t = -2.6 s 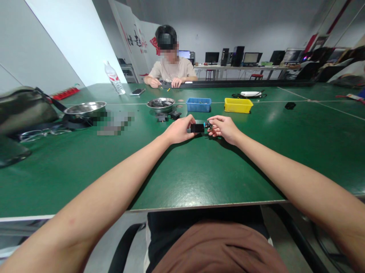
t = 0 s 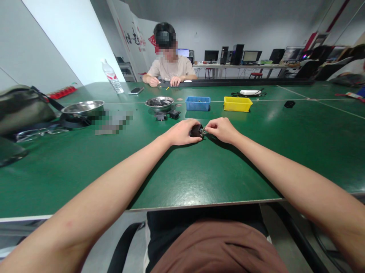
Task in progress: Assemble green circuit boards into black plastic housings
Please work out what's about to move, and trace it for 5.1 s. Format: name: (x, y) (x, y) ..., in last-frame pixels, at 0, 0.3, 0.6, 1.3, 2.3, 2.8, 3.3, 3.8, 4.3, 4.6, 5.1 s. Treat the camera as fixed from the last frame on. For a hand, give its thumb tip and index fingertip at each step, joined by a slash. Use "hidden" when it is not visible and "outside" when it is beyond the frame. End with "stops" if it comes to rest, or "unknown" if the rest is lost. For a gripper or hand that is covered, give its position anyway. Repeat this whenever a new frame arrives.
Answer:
black plastic housing: (196, 131) (194, 128) (193, 127) stops
small green circuit board: (203, 132) (203, 127) (204, 124) (204, 131) (203, 134) (202, 133) (202, 134) (204, 136) stops
left hand: (201, 140)/(200, 129) (199, 136)/(197, 125) (196, 135)/(194, 123) (195, 135)/(195, 123) (195, 134)/(196, 123) (191, 132)/(196, 121) stops

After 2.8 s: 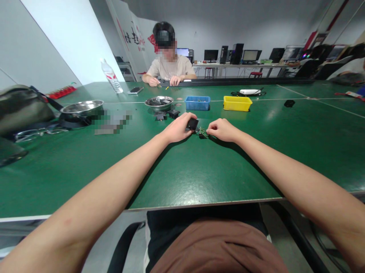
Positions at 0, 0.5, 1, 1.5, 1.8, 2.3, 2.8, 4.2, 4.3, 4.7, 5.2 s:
small green circuit board: (202, 132) (201, 133) (204, 135) (202, 137) (201, 137) stops
right hand: (207, 131)/(210, 137) (206, 131)/(210, 137) (208, 131)/(210, 135) (204, 131)/(207, 135) (204, 131)/(208, 136) (205, 131)/(206, 136) (200, 133)/(200, 136) (198, 137)/(197, 140) (198, 137)/(197, 140) (200, 136)/(196, 140) (200, 139)/(195, 140)

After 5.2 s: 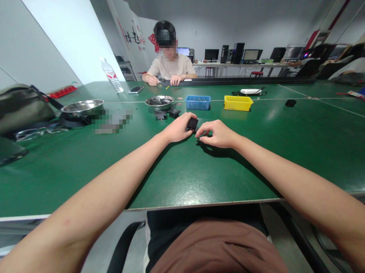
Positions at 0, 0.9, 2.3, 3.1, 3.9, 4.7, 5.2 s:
small green circuit board: (202, 140) (202, 139) (203, 139) (202, 138) (201, 138) (205, 135) (210, 129)
right hand: (201, 139)/(195, 140) (199, 140)/(195, 141) (202, 133)/(199, 135) (203, 133)/(199, 135) (203, 134)/(198, 136) (205, 131)/(200, 133) (213, 125)/(208, 124)

